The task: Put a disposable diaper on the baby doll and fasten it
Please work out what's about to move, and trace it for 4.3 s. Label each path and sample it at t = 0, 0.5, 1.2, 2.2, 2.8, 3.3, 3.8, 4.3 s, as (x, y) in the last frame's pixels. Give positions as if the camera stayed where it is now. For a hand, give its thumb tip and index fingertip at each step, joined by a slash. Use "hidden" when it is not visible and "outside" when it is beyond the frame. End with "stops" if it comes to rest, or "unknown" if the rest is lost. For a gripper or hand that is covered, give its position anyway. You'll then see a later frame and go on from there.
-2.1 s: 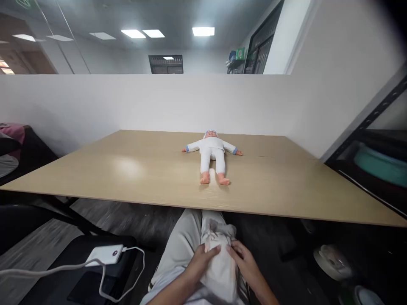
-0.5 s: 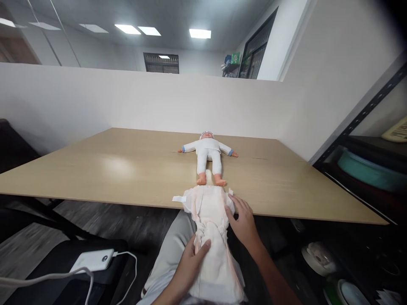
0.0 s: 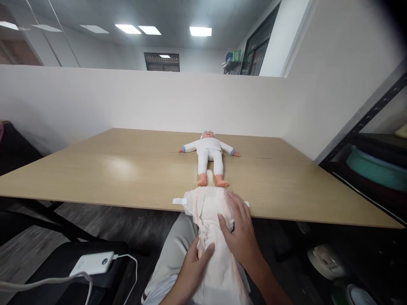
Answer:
baby doll in white outfit: (209, 150) (209, 150) (209, 149) (209, 135) (207, 138) (207, 149) stops
white disposable diaper: (213, 237) (210, 219) (210, 213) (208, 179) (207, 163) (207, 166) stops
left hand: (216, 242)/(215, 233) (203, 227)/(203, 229) (210, 179)/(219, 179) (218, 137)/(220, 133) (219, 148)/(222, 142) (194, 172)/(199, 164) (191, 170)/(200, 167) (201, 172)/(202, 170)
right hand: (223, 213)/(227, 194) (205, 203)/(202, 190) (204, 202)/(201, 187) unknown

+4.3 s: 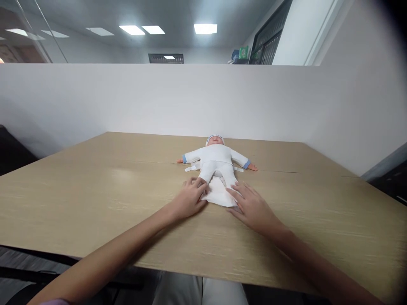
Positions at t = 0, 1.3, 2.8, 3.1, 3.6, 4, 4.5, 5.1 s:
baby doll in white outfit: (216, 162) (217, 176) (216, 180) stops
left hand: (207, 200)/(209, 194) (208, 164)/(210, 170) (237, 183)/(233, 170) (235, 182)/(232, 171) (198, 177)/(199, 170) (190, 184)/(184, 185) (203, 164)/(197, 171) (207, 166)/(205, 167)
right hand: (231, 207)/(226, 191) (231, 168)/(228, 171) (227, 169)/(235, 175) (228, 171)/(228, 172) (233, 186)/(226, 171) (206, 169)/(212, 172) (202, 171)/(212, 172) (212, 165)/(219, 168)

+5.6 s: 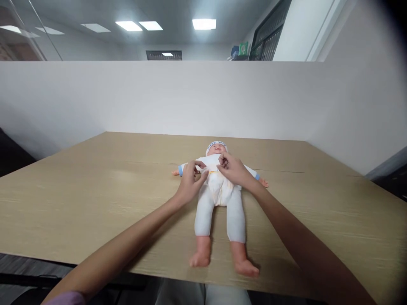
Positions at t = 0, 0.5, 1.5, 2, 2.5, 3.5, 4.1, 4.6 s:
left hand: (207, 171)/(205, 169) (214, 201)/(209, 202) (216, 201)/(211, 200) (214, 198)/(204, 188) (216, 198)/(210, 197) (218, 198)/(216, 196) (217, 197)/(211, 201) (218, 195)/(213, 199)
right hand: (219, 166)/(222, 164) (228, 201)/(228, 203) (224, 209)/(224, 204) (226, 205)/(229, 204) (227, 203)/(230, 199) (227, 206)/(227, 199) (226, 203)/(229, 203) (225, 202)/(229, 207)

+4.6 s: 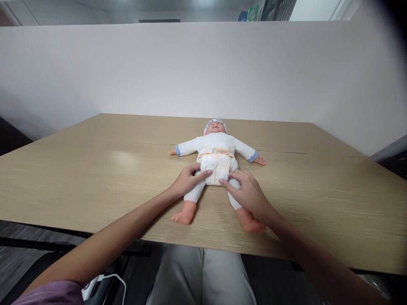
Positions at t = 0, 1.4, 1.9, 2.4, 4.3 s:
baby doll in white outfit: (217, 158) (217, 158) (217, 158) (215, 158) outside
white disposable diaper: (216, 166) (217, 166) (217, 166) (216, 165) outside
left hand: (214, 172)/(209, 177) (215, 179)/(214, 176) (211, 169)/(210, 175) (193, 163)/(196, 162) unknown
right hand: (222, 180)/(226, 184) (218, 184)/(220, 178) (221, 179)/(220, 174) (247, 174)/(248, 164) outside

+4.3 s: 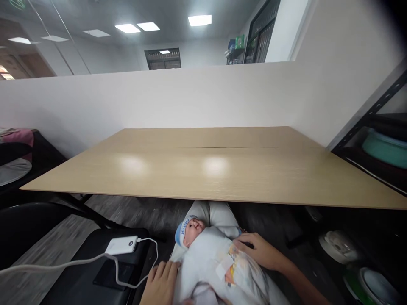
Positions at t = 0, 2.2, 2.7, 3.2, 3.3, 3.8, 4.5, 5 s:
baby doll in white outfit: (210, 258) (212, 257) (212, 260) (212, 258) (211, 259) (207, 254) (235, 240) (232, 207)
white disposable diaper: (240, 275) (222, 208) stops

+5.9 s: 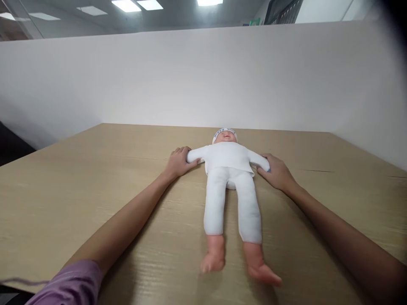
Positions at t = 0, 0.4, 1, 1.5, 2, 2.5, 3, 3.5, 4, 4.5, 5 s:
baby doll in white outfit: (229, 167) (225, 159) (228, 162) stops
left hand: (199, 160)/(191, 154) (192, 157)/(188, 149) (186, 192)/(187, 178) outside unknown
right hand: (258, 167)/(258, 158) (259, 162)/(263, 153) (286, 228)/(296, 202) outside outside unknown

